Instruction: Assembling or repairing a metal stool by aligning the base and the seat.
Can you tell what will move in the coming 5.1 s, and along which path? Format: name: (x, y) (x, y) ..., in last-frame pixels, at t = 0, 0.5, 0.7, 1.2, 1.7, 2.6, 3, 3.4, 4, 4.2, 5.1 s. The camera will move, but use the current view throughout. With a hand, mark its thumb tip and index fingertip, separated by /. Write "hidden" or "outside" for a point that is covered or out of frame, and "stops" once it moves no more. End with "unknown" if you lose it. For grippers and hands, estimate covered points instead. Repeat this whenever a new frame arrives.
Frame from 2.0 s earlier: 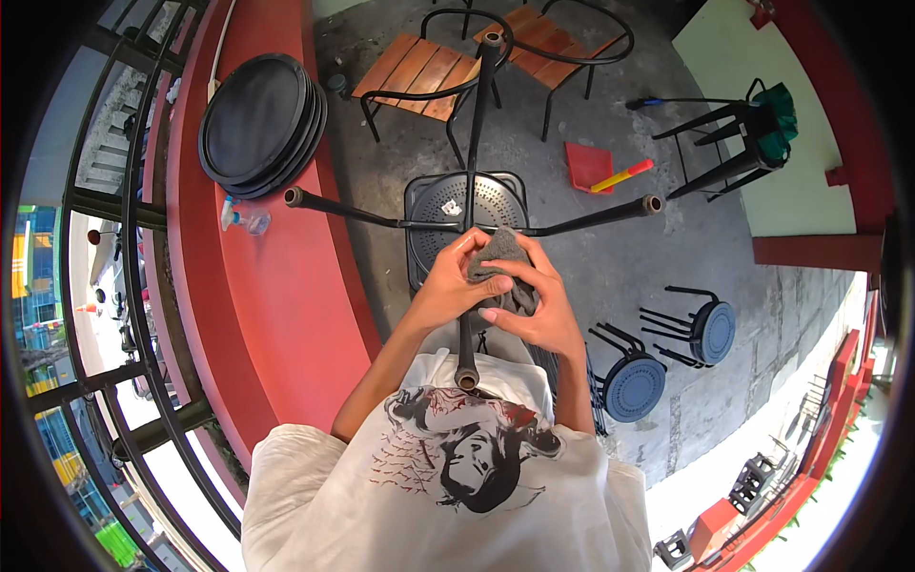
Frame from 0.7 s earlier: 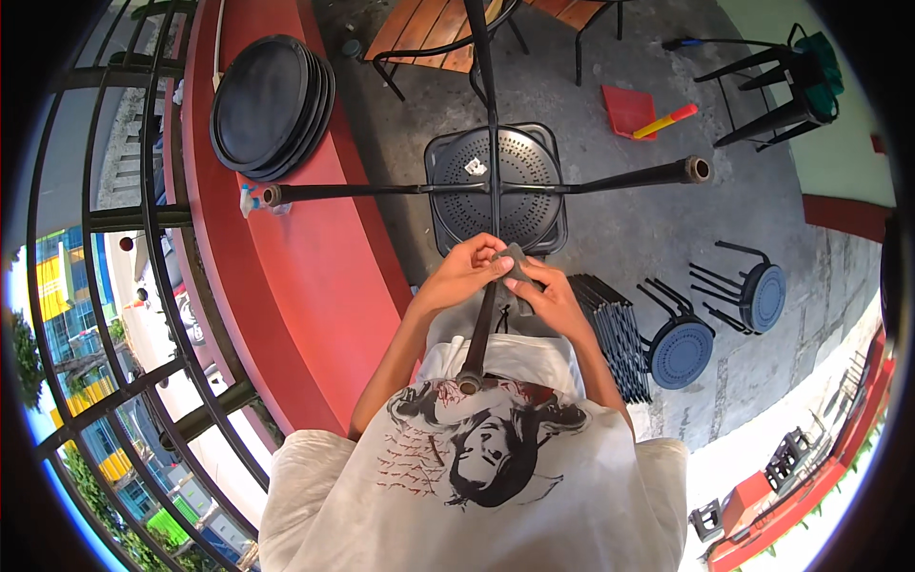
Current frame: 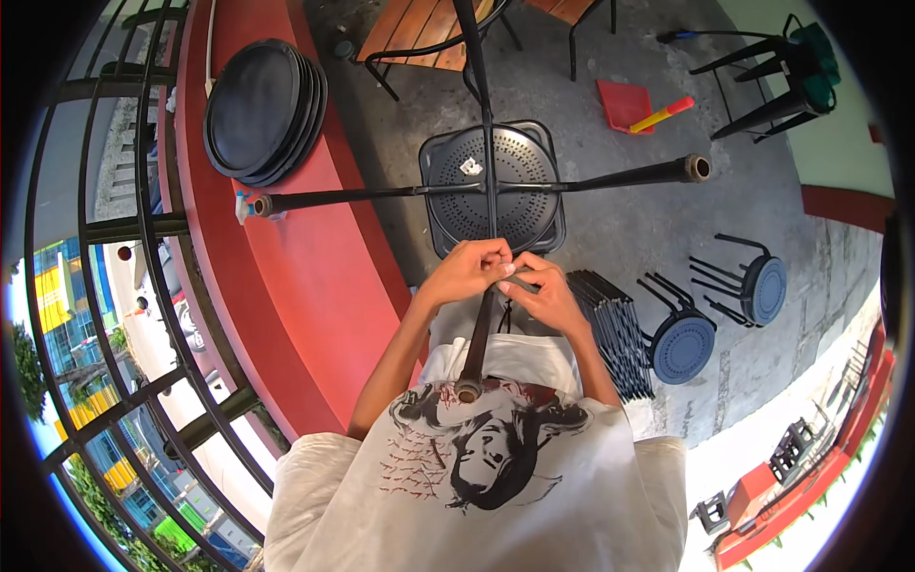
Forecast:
grey cleaning cloth: (516, 280) (511, 256) (517, 253) (485, 244) (492, 230) (497, 204) (504, 203) (506, 208) (490, 211) (486, 212) (463, 240)
left hand: (512, 267)/(502, 269) (508, 266)/(510, 244) (499, 257)/(503, 240) (485, 234)/(481, 217) (470, 216)/(478, 204) (475, 216)/(478, 165) (475, 218)/(477, 166) (476, 217)/(477, 166) (475, 201)/(487, 200) (466, 196)/(485, 198) (458, 239)/(460, 239)
right hand: (503, 291)/(504, 283) (508, 278)/(502, 259) (501, 272)/(502, 235) (483, 253)/(476, 252) (495, 233)/(490, 243) (495, 203)/(498, 197) (496, 201)/(499, 204) (500, 203)/(500, 206) (474, 229)/(490, 194) (468, 230)/(484, 198) (459, 251)/(459, 250)

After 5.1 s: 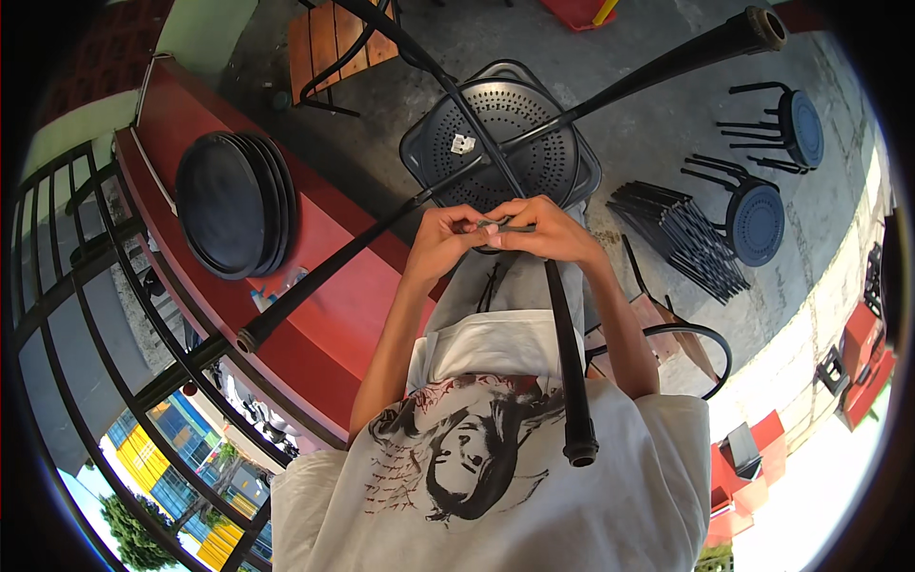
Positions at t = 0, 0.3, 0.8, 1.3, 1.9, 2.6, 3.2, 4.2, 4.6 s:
grey cleaning cloth: (495, 227) (504, 231) (516, 217) (515, 160) (523, 178) (538, 202) (539, 216) (509, 167) (506, 150)
left hand: (489, 228)/(491, 227) (494, 233)/(498, 229) (499, 218)/(505, 212) (507, 208)/(461, 131) (509, 209)/(463, 135) (505, 208)/(463, 133) (501, 213)/(463, 137) (500, 208)/(463, 137) (504, 203)/(462, 136)
right hand: (497, 243)/(496, 241) (495, 243)/(502, 245) (513, 226)/(525, 225) (512, 165)/(521, 180) (523, 183)/(532, 197) (537, 205)/(546, 222) (534, 217)/(541, 224) (523, 180)/(508, 170) (520, 167)/(500, 157)

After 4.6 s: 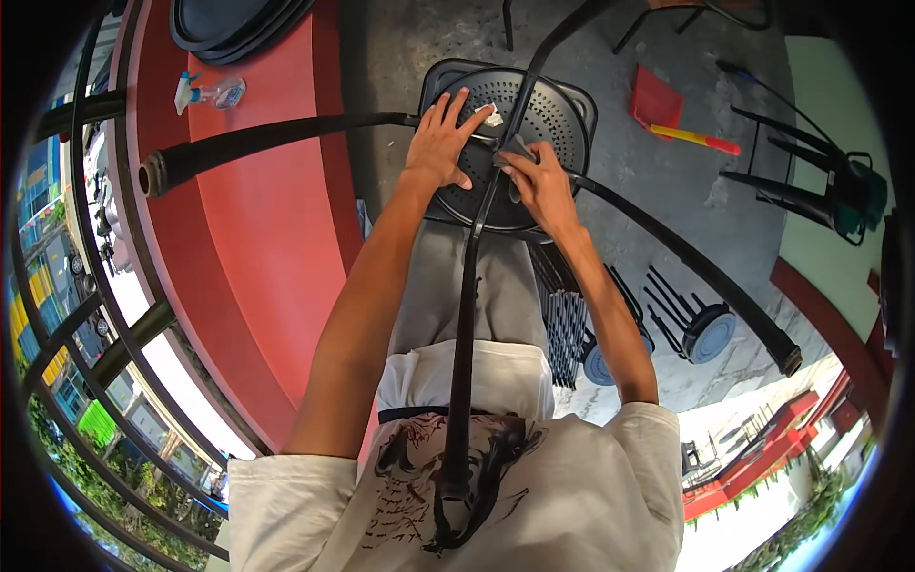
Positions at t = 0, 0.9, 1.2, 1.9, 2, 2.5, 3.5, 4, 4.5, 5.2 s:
grey cleaning cloth: (515, 152) (516, 168) (525, 162) (490, 200) (501, 168) (497, 150) (498, 191) (494, 185) (497, 206) (504, 216)
left hand: (463, 182)/(492, 105) (468, 179)/(497, 102) (470, 176)/(498, 105) (471, 177)/(499, 102) (472, 176)/(500, 101) (476, 165)/(481, 95) (461, 151)/(428, 144) (461, 150)/(430, 147) (460, 150)/(428, 147) (454, 154)/(421, 151)
right hand: (510, 174)/(505, 152) (511, 177)/(521, 165) (519, 169)/(523, 157) (510, 204)/(491, 191) (515, 182)/(501, 166) (502, 169)/(506, 166) (501, 189)/(504, 181) (497, 193)/(505, 188) (501, 205)/(505, 200) (511, 214)/(499, 203)

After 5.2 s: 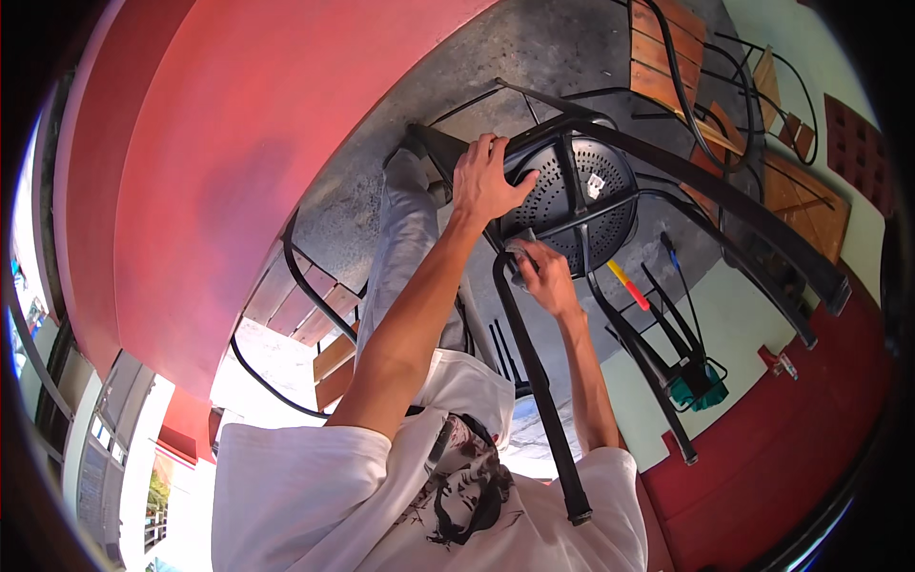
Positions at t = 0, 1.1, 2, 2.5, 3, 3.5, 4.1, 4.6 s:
grey cleaning cloth: (520, 250) (535, 226) (553, 200) (513, 214) (549, 238) (527, 233) (540, 232) (527, 222)
left hand: (534, 172)/(508, 139) (509, 161)/(492, 144) unknown
right hand: (529, 254)/(524, 237) (531, 244)/(536, 224) (529, 212)/(529, 211) (489, 224)/(488, 226) (557, 236)/(548, 228) (536, 233)/(526, 229) (549, 232)/(544, 231) (523, 228)/(522, 223)

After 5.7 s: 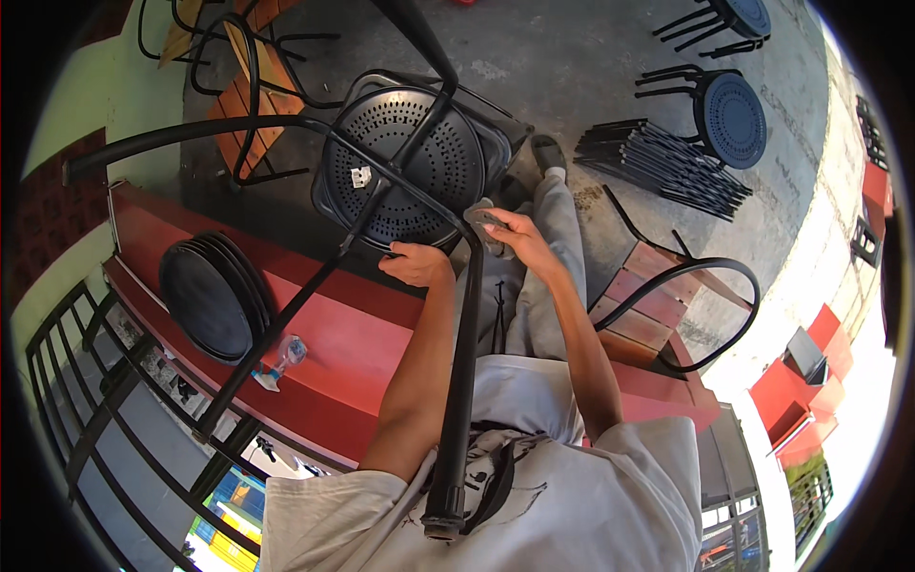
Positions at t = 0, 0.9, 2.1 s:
grey cleaning cloth: (486, 225) (488, 264) (498, 352)
right hand: (484, 232)/(472, 221) (486, 263)/(471, 243) (503, 370)/(479, 329)

